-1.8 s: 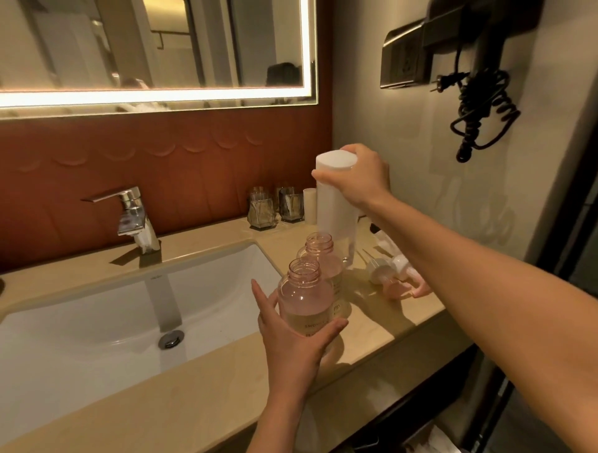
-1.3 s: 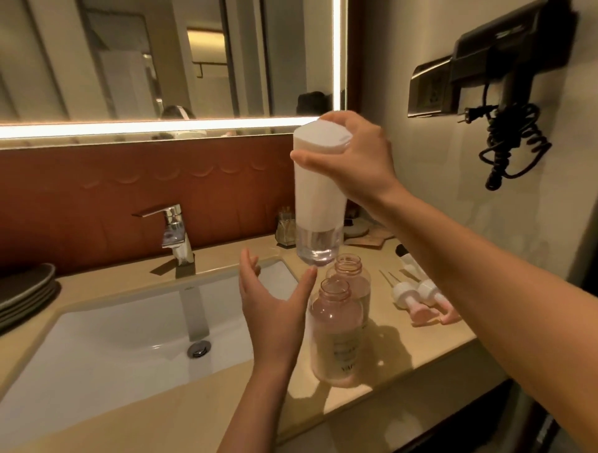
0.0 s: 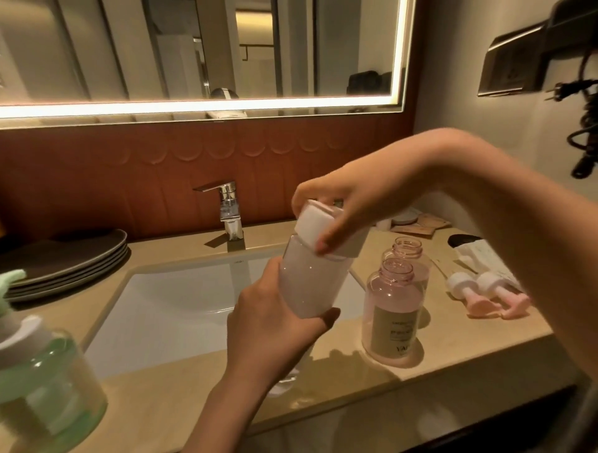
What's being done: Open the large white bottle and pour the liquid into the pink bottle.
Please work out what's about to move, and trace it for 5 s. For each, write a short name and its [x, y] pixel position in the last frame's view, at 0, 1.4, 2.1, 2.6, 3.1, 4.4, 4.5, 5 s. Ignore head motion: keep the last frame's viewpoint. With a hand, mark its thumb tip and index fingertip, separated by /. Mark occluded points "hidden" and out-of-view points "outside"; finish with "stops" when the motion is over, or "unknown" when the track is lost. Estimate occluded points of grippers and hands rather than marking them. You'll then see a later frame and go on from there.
large white translucent bottle: [304, 299] [261, 303] [270, 307] [467, 331] outside [478, 268] [476, 265] [478, 262]
white square bottle cap: [325, 227] [325, 214] [309, 312] [301, 361] stops
pink translucent bottle: [392, 313] [392, 313] [392, 313] [392, 313] [392, 313] [406, 310] [405, 310] [401, 309]
left hand: [347, 309]/[302, 263] [305, 319]/[264, 261] [328, 327]/[271, 253] [506, 369]/[444, 306] outside/[523, 411] [438, 349]/[360, 273] [427, 347]/[356, 273] [433, 360]/[364, 273]
right hand: [336, 265]/[318, 253] [333, 241]/[298, 198] [304, 382]/[293, 315] [494, 432]/[470, 263] [478, 450]/[531, 400] [432, 283]/[452, 234] [436, 279]/[451, 231] [448, 279]/[451, 234]

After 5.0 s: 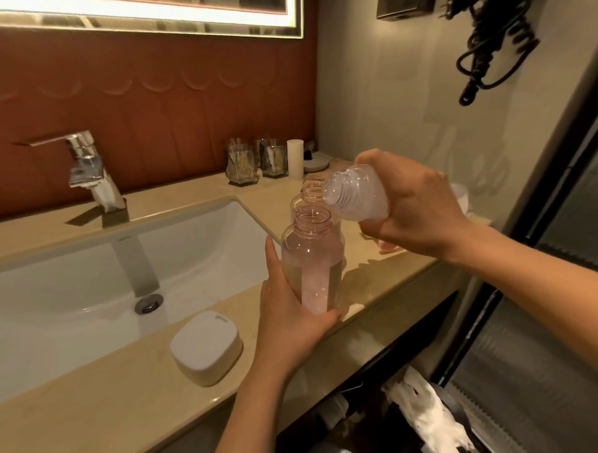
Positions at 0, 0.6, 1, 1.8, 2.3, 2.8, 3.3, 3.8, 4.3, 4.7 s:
large white translucent bottle: [388, 196] [386, 190] [388, 184] [389, 183] [388, 181] stops
left hand: [352, 306]/[271, 227] [345, 309]/[285, 231] [344, 308]/[288, 230] [343, 308]/[292, 236] stops
right hand: [360, 219]/[360, 169] [350, 214]/[347, 160] [348, 208]/[343, 159] [349, 205]/[342, 156] [346, 207]/[339, 155] [348, 207]/[341, 154] [346, 207]/[339, 154] [346, 206]/[339, 154] stops

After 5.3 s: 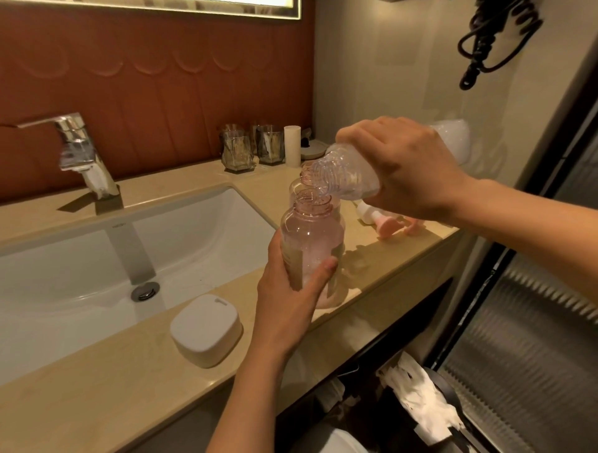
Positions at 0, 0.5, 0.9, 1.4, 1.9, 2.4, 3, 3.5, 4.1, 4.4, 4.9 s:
large white translucent bottle: [389, 161] [389, 160] [389, 160] [389, 159] [389, 158] [389, 158] [389, 159] [386, 177] [385, 178] [391, 183] [389, 197]
pink translucent bottle: [301, 186] [301, 186] [301, 186] [301, 186] [301, 186] [301, 186] [301, 186] [301, 186] [301, 186] [327, 203] [261, 214]
left hand: [336, 261]/[296, 215] [292, 243]/[300, 221] [292, 243]/[301, 220] [292, 243]/[300, 221] [292, 245]/[301, 222] [291, 246]/[300, 222] [291, 246]/[300, 222] [285, 242]/[297, 220] [340, 180]/[312, 162] [354, 200]/[336, 178] [288, 194]/[250, 172]
right hand: [351, 183]/[342, 136] [351, 183]/[342, 136] [355, 182]/[341, 135] [352, 182]/[341, 134] [349, 182]/[341, 136] [350, 181]/[340, 134] [353, 182]/[340, 137] [355, 195]/[349, 150] [349, 190]/[367, 138] [349, 191]/[369, 135] [345, 205]/[368, 139]

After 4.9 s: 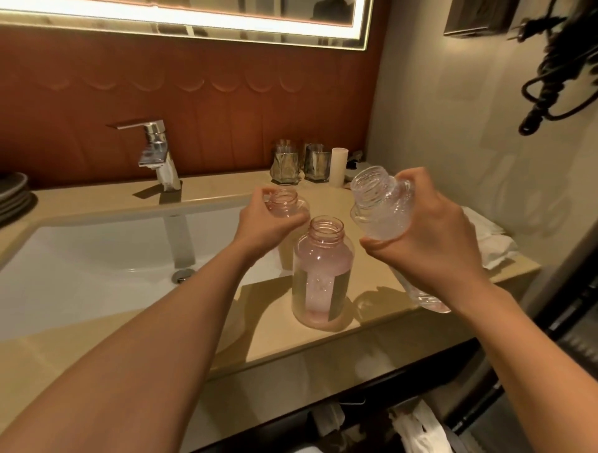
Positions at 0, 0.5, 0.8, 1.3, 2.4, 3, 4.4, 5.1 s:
large white translucent bottle: [402, 237] [388, 244] [392, 248] [412, 251] [411, 227] [412, 215] [416, 204] [416, 203]
pink translucent bottle: [286, 230] [228, 236] [277, 297] [327, 279] [329, 276] [328, 271] stops
left hand: [313, 216]/[284, 190] [261, 216]/[235, 166] [319, 279]/[297, 214] [365, 268]/[331, 214] [358, 321]/[307, 242] [362, 314]/[312, 241] [357, 318]/[311, 248] [356, 317]/[311, 248]
right hand: [357, 237]/[390, 178] [339, 241]/[375, 183] [343, 245]/[379, 186] [362, 246]/[399, 192] [370, 241]/[375, 191] [369, 232]/[371, 182] [381, 224]/[363, 177] [383, 217]/[361, 177]

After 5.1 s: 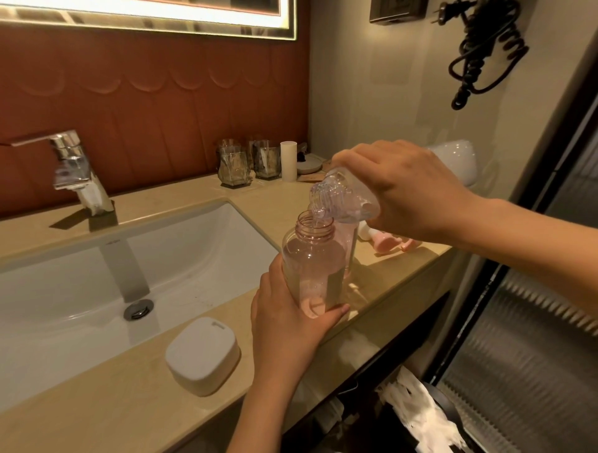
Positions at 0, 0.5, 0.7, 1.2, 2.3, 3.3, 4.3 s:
right hand: [359, 202]/[334, 164] [359, 200]/[335, 163] [359, 199]/[335, 163] [359, 200]/[334, 160] [364, 196]/[333, 163] [364, 194]/[331, 162] [367, 191]/[329, 159]

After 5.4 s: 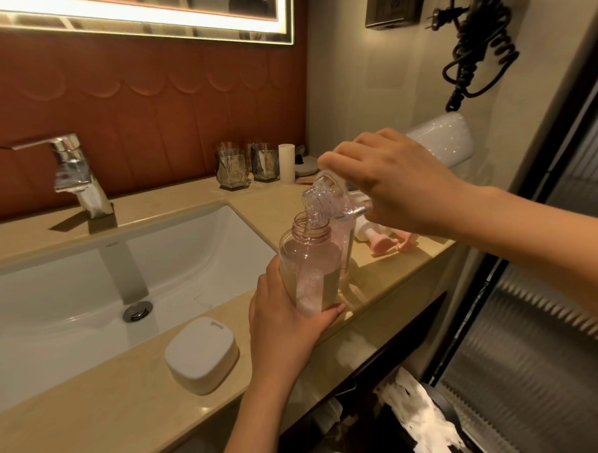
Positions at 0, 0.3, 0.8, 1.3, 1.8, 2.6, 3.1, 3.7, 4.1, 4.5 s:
large white translucent bottle: [387, 169] [387, 168] [387, 165] [387, 161] [386, 158] [385, 151] [381, 139] [367, 118] [362, 107] [361, 102]
right hand: [364, 184]/[321, 161] [367, 178]/[322, 160] [366, 177]/[319, 160] [358, 180]/[315, 162] [352, 176]/[307, 157] [349, 177]/[298, 159] [337, 177]/[291, 164] [322, 182]/[286, 172] [324, 176]/[289, 169] [326, 173]/[291, 161]

